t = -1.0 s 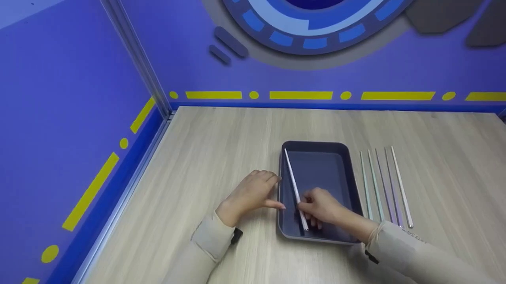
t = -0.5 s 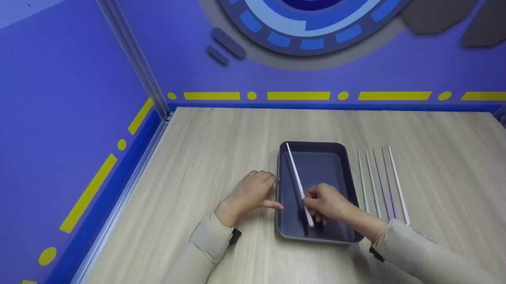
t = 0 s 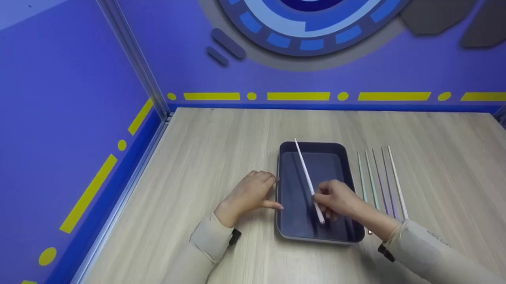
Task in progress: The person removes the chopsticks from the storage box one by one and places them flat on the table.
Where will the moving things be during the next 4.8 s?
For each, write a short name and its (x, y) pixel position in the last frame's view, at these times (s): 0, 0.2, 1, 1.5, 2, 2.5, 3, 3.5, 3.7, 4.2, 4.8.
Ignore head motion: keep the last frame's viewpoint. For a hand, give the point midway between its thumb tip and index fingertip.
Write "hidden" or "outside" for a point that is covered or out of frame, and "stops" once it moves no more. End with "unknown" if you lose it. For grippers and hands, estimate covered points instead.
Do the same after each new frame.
pale pink chopstick: (309, 181) (314, 178) (334, 173) (346, 172) (354, 170) (363, 174) (378, 177) (390, 177) (396, 178) (404, 182) (409, 189)
right hand: (319, 203) (324, 202) (344, 197) (355, 195) (363, 195) (373, 198) (386, 200) (398, 201) (402, 202) (408, 207) (414, 211)

